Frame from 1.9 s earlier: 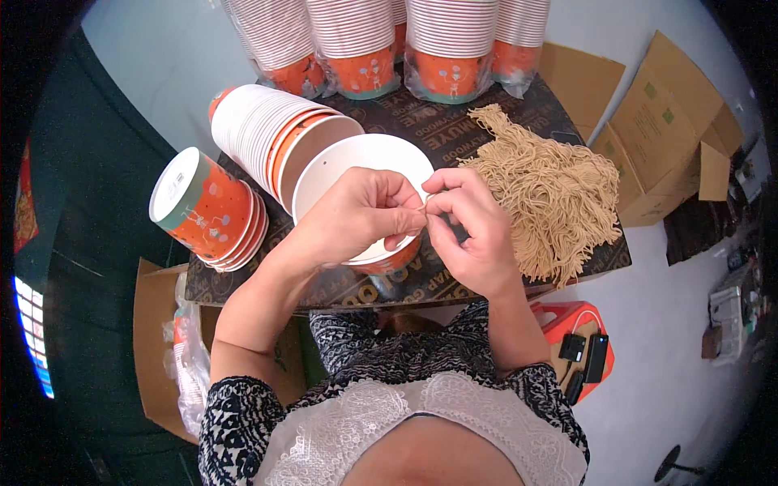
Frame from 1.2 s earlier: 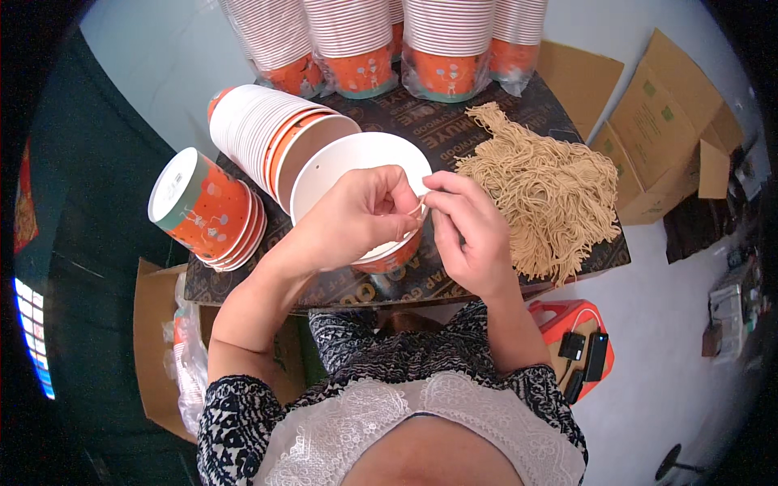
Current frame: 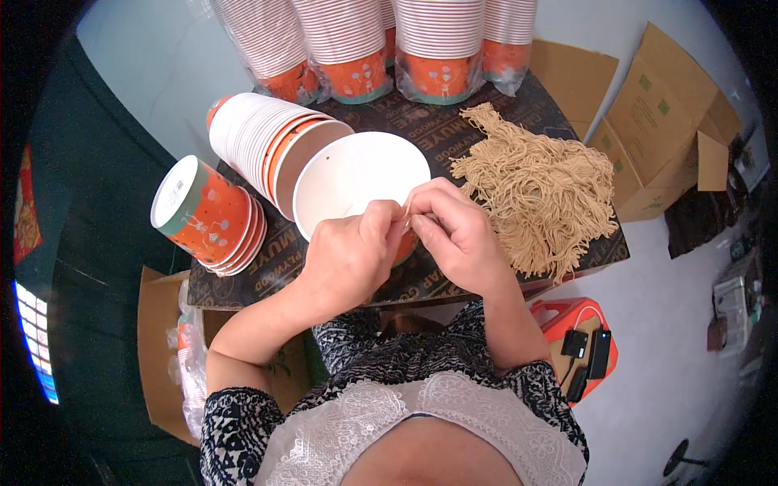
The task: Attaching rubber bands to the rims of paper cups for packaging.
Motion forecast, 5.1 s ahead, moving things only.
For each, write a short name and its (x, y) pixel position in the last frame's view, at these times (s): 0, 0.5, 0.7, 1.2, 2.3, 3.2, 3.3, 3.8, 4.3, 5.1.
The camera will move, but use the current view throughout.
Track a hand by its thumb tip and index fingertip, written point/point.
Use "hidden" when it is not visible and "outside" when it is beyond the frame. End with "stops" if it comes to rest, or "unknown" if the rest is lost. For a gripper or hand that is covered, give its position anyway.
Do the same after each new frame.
orange paper cup with white interior: (361, 188) (366, 187) (367, 187) (368, 187) (376, 186) (380, 189) (377, 188) (376, 198) (345, 194) (356, 197)
tan string: (406, 217) (408, 224) (407, 228) (408, 231) (406, 231) (414, 242) (413, 241) (429, 253) (415, 350) (434, 281)
left hand: (401, 225)/(390, 213) (387, 219)/(382, 217) (383, 214)/(379, 215) (392, 233)/(392, 223) (393, 232)/(391, 221) (382, 229)/(384, 231) (379, 228)/(382, 230) (301, 237)/(317, 220) (408, 231)/(415, 188) (423, 296)/(429, 289)
right hand: (416, 221)/(411, 214) (422, 238)/(428, 236) (425, 249)/(427, 246) (418, 232)/(423, 228) (413, 237)/(412, 235) (436, 254)/(434, 253) (436, 254)/(433, 255) (471, 268)/(468, 263) (416, 322)/(411, 317) (479, 234)/(469, 243)

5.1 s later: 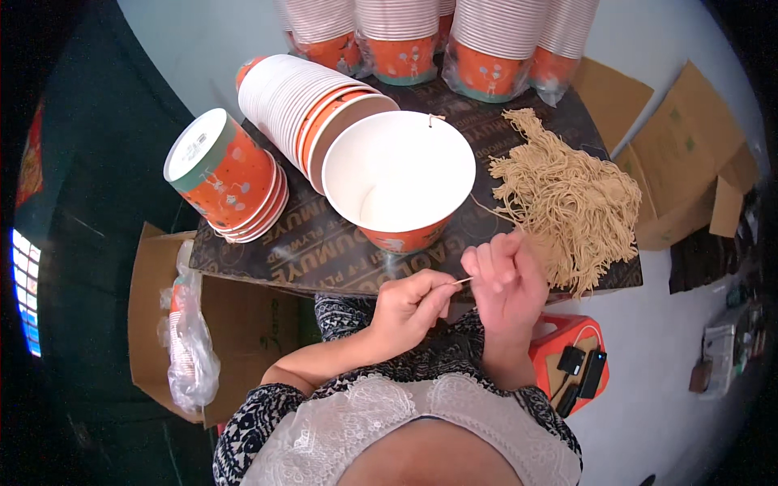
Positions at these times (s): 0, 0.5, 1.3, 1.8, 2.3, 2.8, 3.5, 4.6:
orange paper cup with white interior: (399, 180) (399, 180) (402, 180) (417, 195) (419, 200) (419, 200) (419, 200) (413, 195)
tan string: (464, 279) (450, 265) (491, 202) (484, 230) (486, 242) (449, 266) (449, 251) (444, 240)
left hand: (449, 292)/(455, 286) (426, 296)/(428, 294) (368, 229)/(370, 225) (421, 259)/(421, 250) (460, 280)/(451, 283) (377, 243)/(375, 254) (394, 205)/(399, 193) (433, 231)/(424, 229)
right hand: (518, 239)/(510, 246) (437, 293)/(438, 280) (553, 222)/(550, 219) (503, 241)/(503, 237) (469, 278)/(473, 276) (457, 276)/(462, 277) (457, 259)/(463, 266) (457, 261)/(463, 259)

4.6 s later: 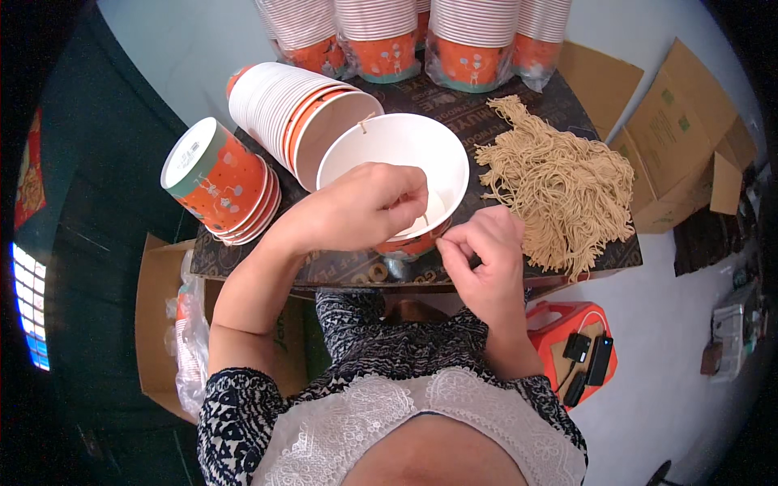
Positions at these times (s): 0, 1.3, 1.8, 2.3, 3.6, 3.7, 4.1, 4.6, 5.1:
orange paper cup with white interior: (394, 182) (384, 171) (382, 170) (382, 171) (392, 179) (391, 180) (387, 181) (383, 181) (389, 184)
tan string: (429, 226) (432, 221) (453, 202) (455, 181) (439, 164) (439, 164) (440, 161) (451, 154) (454, 165)
left hand: (417, 218)/(409, 216) (418, 209)/(409, 209) (416, 211)/(406, 211) (417, 212)/(406, 217) (436, 199)/(436, 200) (435, 199)/(435, 197) (435, 204)/(437, 198) (454, 208)/(451, 209) (452, 214)/(452, 209)
right hand: (444, 246)/(450, 244) (436, 231)/(445, 219) (478, 179)/(479, 173) (454, 151)/(441, 154) (474, 178)/(465, 151) (471, 195)/(468, 176) (447, 208)/(451, 196) (463, 207)/(463, 205) (465, 217)/(468, 219)

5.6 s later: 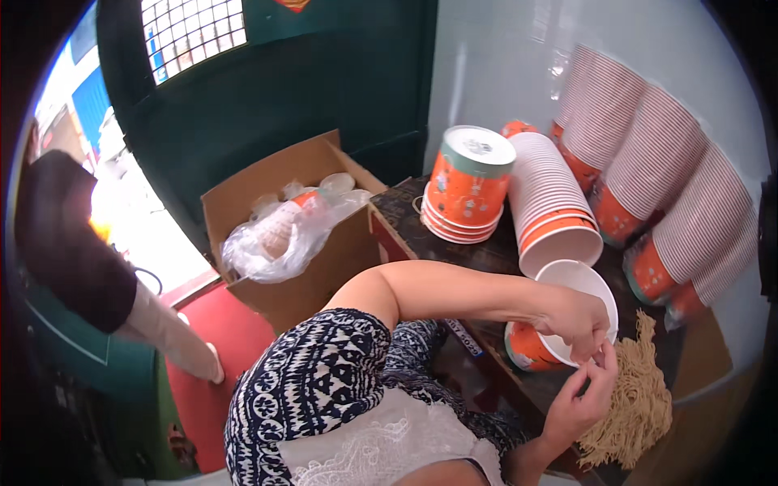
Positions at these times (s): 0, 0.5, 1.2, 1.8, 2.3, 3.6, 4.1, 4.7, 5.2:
orange paper cup with white interior: (565, 313) (559, 317) (562, 302) (583, 300) (580, 294) (578, 298) (582, 311) (588, 309) (588, 309)
tan string: (608, 337) hidden hidden hidden (595, 319) (589, 321) (593, 327) (608, 320) (601, 317)
left hand: (578, 361)/(582, 356) (587, 358)/(591, 357) (598, 345)/(600, 337) (584, 340)/(586, 326) (566, 322)/(570, 318) (570, 322)/(567, 319) (573, 324)/(574, 318) (560, 336)/(567, 334) (566, 340)/(574, 338)
right hand: (589, 366)/(589, 364) (598, 360)/(598, 358) (605, 348)/(611, 334) (600, 347)/(604, 335) (588, 334)/(587, 330) (570, 350)/(576, 351) (572, 349)/(581, 346) (577, 344)/(587, 340) (576, 348)/(581, 350)

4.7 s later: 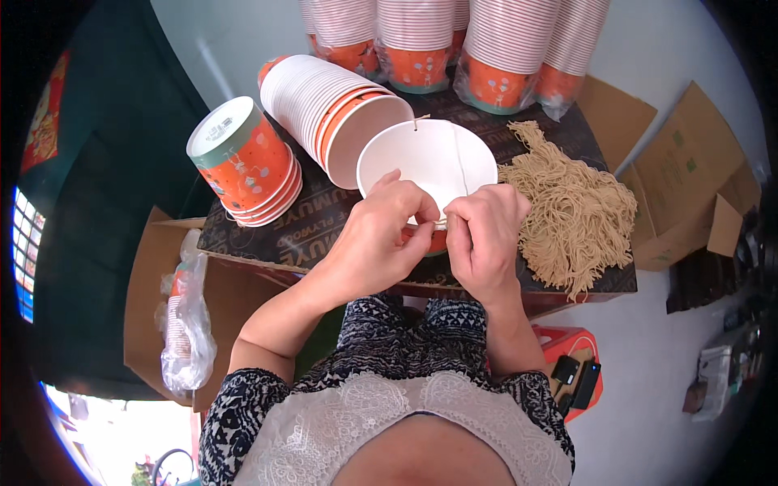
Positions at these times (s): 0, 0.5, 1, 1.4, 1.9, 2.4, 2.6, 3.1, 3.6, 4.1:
orange paper cup with white interior: (428, 177) (428, 177) (430, 175) (430, 175) (431, 175) (441, 184) (437, 180) (444, 187) (166, 232) (213, 127)
tan string: (461, 170) (451, 172) (455, 172) (455, 172) (459, 172) (469, 198) (472, 202) (457, 220) (228, 242) hidden
left hand: (423, 224)/(425, 219) (431, 224)/(434, 218) (435, 228)/(435, 215) (435, 227)/(435, 219) (430, 224)/(430, 219) (426, 218)/(422, 214) (423, 210)/(418, 207) (385, 184)/(369, 178) (128, 221)/(122, 202) (279, 117)/(268, 106)
right hand: (449, 216)/(451, 208) (452, 220)/(457, 219) (451, 224)/(458, 225) (450, 224)/(456, 223) (458, 231)/(461, 220) (469, 239)/(477, 235) (466, 265)/(471, 256) (451, 283)/(457, 277) (488, 258)/(489, 262) (487, 250)/(486, 259)

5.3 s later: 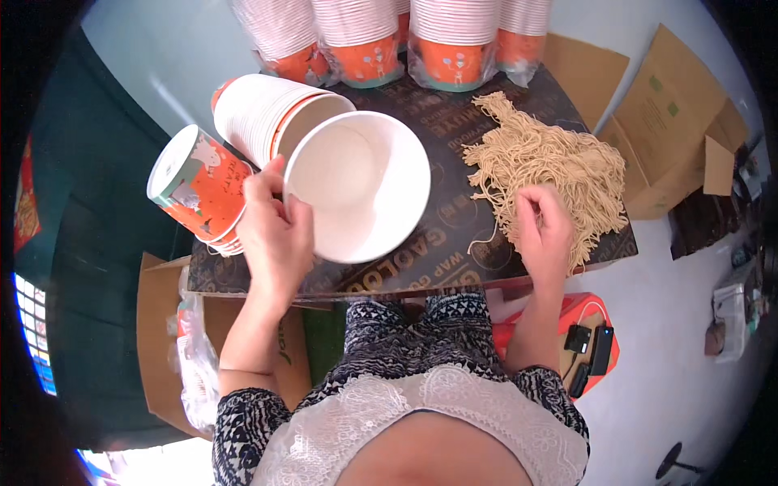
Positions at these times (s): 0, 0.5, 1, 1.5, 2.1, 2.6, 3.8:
orange paper cup with white interior: (356, 187) (359, 201) (363, 200) (363, 200) (363, 200) (363, 200) (356, 205)
tan string: (486, 237) (470, 247) (437, 247) (493, 238) (430, 217) (423, 212) (439, 212)
left hand: (294, 194)/(280, 177) (283, 195)/(279, 182) (352, 226)/(354, 224) (431, 284)/(411, 287) (352, 206)/(354, 206) (388, 208)/(395, 194) (395, 199)/(389, 209)
right hand: (519, 202)/(520, 201) (477, 247)/(480, 242) (444, 247)/(448, 251) (431, 283)/(441, 277) (441, 220)/(443, 222) (433, 214)/(438, 213) (473, 219)/(458, 222)

